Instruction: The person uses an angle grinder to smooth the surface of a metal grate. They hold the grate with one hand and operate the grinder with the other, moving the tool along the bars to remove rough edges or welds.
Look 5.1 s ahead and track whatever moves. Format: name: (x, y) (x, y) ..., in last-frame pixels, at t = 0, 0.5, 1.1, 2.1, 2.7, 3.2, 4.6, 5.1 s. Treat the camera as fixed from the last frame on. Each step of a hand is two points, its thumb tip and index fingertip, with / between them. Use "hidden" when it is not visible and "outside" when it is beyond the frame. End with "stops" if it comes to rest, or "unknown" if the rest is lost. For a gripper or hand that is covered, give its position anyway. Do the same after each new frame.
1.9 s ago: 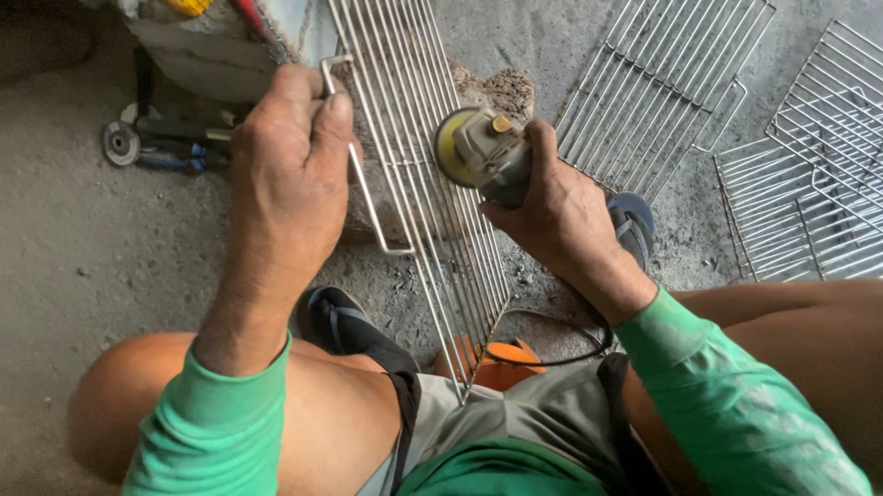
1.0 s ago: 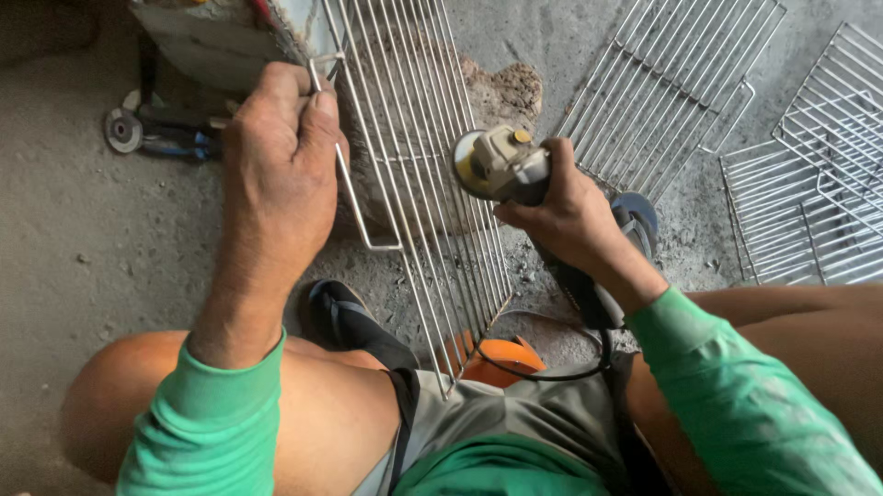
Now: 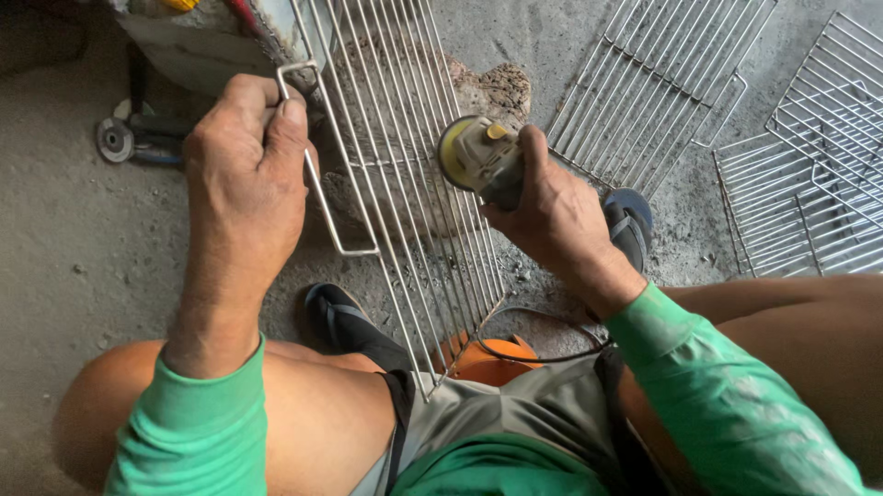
angle grinder with yellow disc: (499, 168) (512, 176) (529, 181) (524, 189) (524, 182) (510, 181) (532, 178) (523, 164)
left hand: (297, 96)/(300, 115) (311, 100)/(297, 72) (351, 90)/(338, 78) (331, 101)/(330, 79) (309, 105)/(308, 87) (321, 114)/(313, 92) (302, 121)/(299, 97) (303, 123)/(304, 100)
right hand: (486, 208)/(520, 139) (490, 212)/(528, 154) (505, 216)/(543, 153) (497, 213)/(530, 175) (502, 214)/(540, 156) (498, 212)/(536, 142) (508, 206)/(546, 153) (513, 199)/(543, 147)

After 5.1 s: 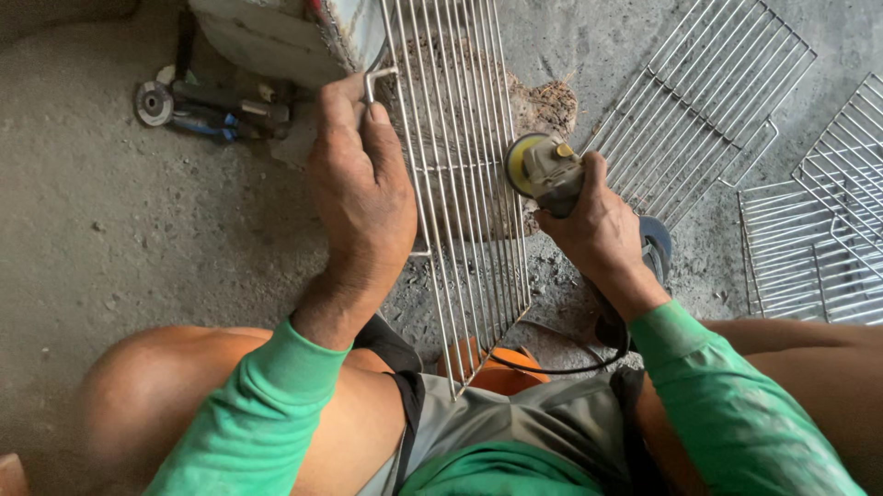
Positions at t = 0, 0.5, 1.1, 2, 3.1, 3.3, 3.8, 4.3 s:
angle grinder with yellow disc: (559, 183) (570, 184) (563, 178) (575, 187) (573, 191) (566, 191) (534, 204) (539, 250)
left hand: (374, 111)/(377, 89) (360, 96)/(370, 84) (347, 71)/(363, 70) (339, 82)/(353, 81) (339, 88)/(353, 84) (352, 92)/(368, 87) (366, 102)/(378, 96) (363, 100)/(374, 101)
right hand: (543, 216)/(581, 169) (549, 213)/(596, 161) (548, 212)/(588, 152) (552, 217)/(593, 172) (548, 217)/(586, 181) (541, 216)/(571, 184) (500, 238)/(529, 168) (511, 298)/(536, 203)

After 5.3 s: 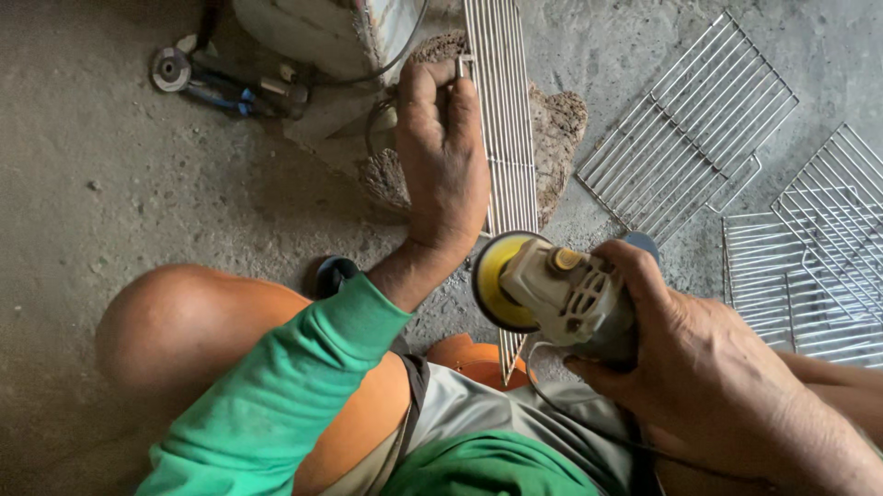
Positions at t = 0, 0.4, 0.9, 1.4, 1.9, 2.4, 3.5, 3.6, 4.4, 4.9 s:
angle grinder with yellow disc: (586, 311) (597, 273) (581, 196) (574, 128) (543, 37) (516, 9) (573, 217) (574, 217) (571, 205) (579, 249)
left hand: (463, 78)/(469, 85) (458, 77)/(468, 87) (451, 83)/(457, 98) (455, 89)/(455, 103) (459, 90)/(457, 102) (456, 90)/(458, 101) (447, 87)/(449, 88) (445, 86)/(448, 88) (439, 93)/(445, 95) (436, 88)/(442, 94)
right hand: (582, 366)/(599, 256) (567, 326)/(616, 221) (552, 245)/(604, 151) (543, 183)/(599, 84) (548, 83)/outside (541, 50)/outside (539, 251)/(575, 181) (542, 247)/(576, 184) (542, 233)/(571, 186) (555, 284)/(576, 218)

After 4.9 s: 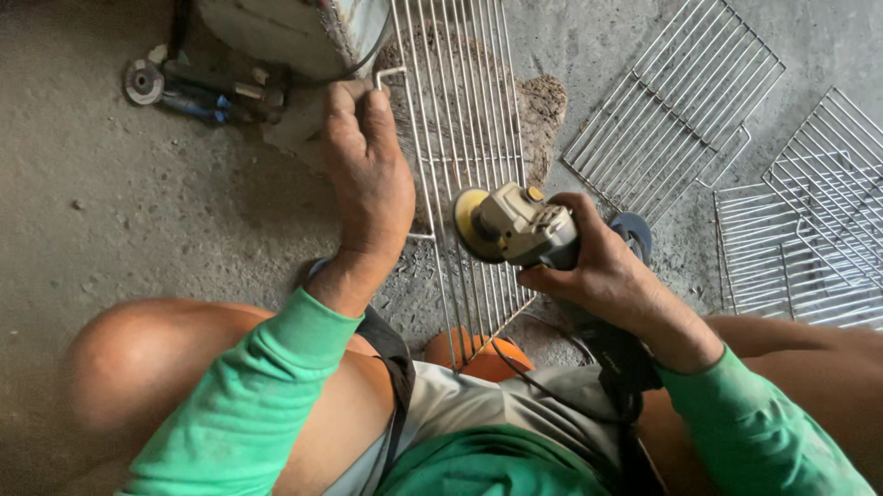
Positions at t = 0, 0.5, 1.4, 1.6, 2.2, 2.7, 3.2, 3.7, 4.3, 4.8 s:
metal wire grate: (469, 160) (467, 163) (463, 164) (460, 168) (449, 160) (443, 151) (448, 154) (456, 155) (452, 146) (439, 145)
angle grinder with yellow disc: (546, 240) (536, 205) (580, 194) (576, 190) (691, 174) (616, 175) (623, 171) (636, 164) (639, 161) (665, 153)
left hand: (378, 94)/(388, 99) (375, 103)/(384, 104) (362, 97)/(355, 93) (356, 101)/(350, 100) (444, 127)/(434, 115) (453, 256)/(482, 235) (351, 196)/(344, 201) (365, 195)/(372, 190) (394, 248)/(380, 237) (392, 224)/(375, 204)
right hand: (525, 278)/(542, 209) (510, 235)/(541, 181) (553, 213)/(594, 190) (551, 219)/(593, 181) (638, 204)/(724, 143) (577, 212)/(652, 135) (580, 208)/(663, 136) (588, 206)/(668, 135) (592, 195)/(667, 130) (612, 188)/(689, 126)

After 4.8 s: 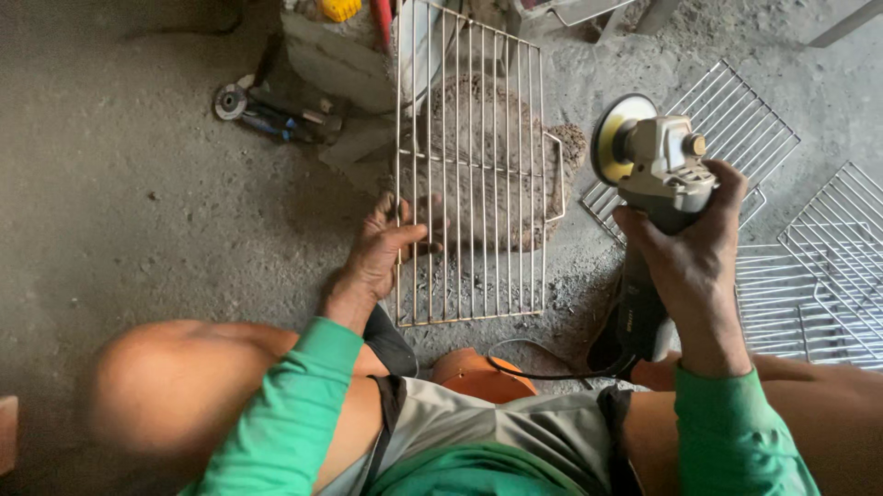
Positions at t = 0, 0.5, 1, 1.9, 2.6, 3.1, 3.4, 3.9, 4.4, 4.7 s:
metal wire grate: (472, 165) (520, 178) (536, 169) (556, 185) (547, 182) (553, 179) (547, 182) (544, 181) (547, 176) (536, 175)
angle grinder with yellow disc: (672, 186) (666, 215) (719, 213) (686, 170) (720, 175) (729, 205) (708, 217) (668, 162) (688, 152) (689, 204)
left hand: (420, 230)/(408, 211) (519, 297)/(525, 224) (525, 307)/(533, 269) (558, 314)/(569, 294) (552, 309)/(560, 291) (545, 311)/(559, 287) (543, 311)/(557, 290) (545, 306)/(553, 288) (544, 305)/(555, 279) (528, 303)/(540, 255)
right hand: (623, 213)/(694, 165) (618, 253)/(696, 174) (655, 267)/(776, 160) (670, 214)/(729, 108) (674, 230)/(765, 100) (672, 262)/(781, 163) (662, 274)/(769, 163) (665, 213)/(722, 101) (667, 203)/(743, 102) (637, 259)/(727, 149)

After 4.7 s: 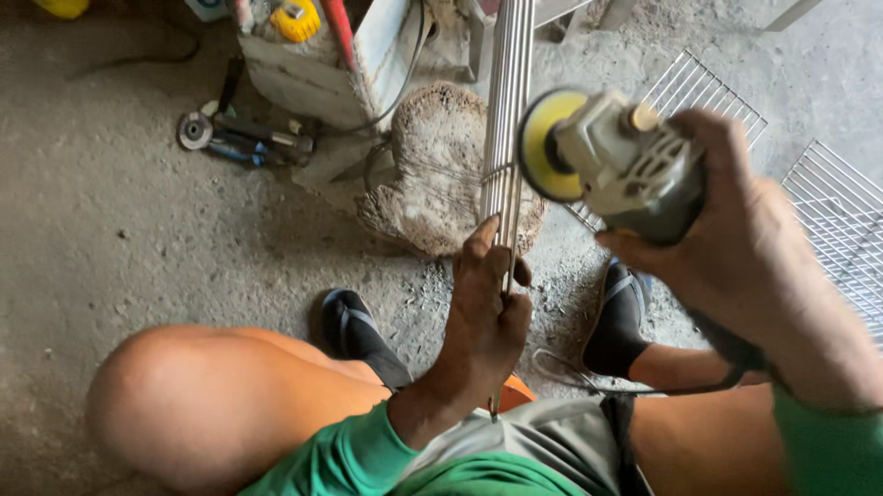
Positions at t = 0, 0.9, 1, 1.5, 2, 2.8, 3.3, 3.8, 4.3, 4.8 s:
metal wire grate: (501, 171) (485, 172) (483, 174) (488, 192) (504, 205) (492, 211) (493, 211) (494, 213) (491, 217) (485, 218)
angle grinder with yellow disc: (646, 179) (612, 207) (609, 207) (593, 205) (591, 202) (590, 239) (595, 230) (585, 201) (580, 219) (576, 221)
left hand: (510, 298)/(515, 249) (494, 294)/(498, 220) (494, 295)/(499, 223) (483, 311)/(494, 274) (492, 319)/(504, 256) (489, 331)/(502, 281) (489, 331)/(499, 271) (500, 321)/(502, 257) (490, 324)/(496, 259) (487, 327)/(495, 273)
right hand: (606, 240)/(672, 121) (580, 259)/(617, 165) (573, 257)/(612, 165) (562, 253)/(616, 161) (561, 249)/(629, 151) (566, 290)/(618, 186) (566, 281)/(625, 181) (545, 252)/(597, 162) (547, 268)/(579, 188) (548, 274)/(601, 178)

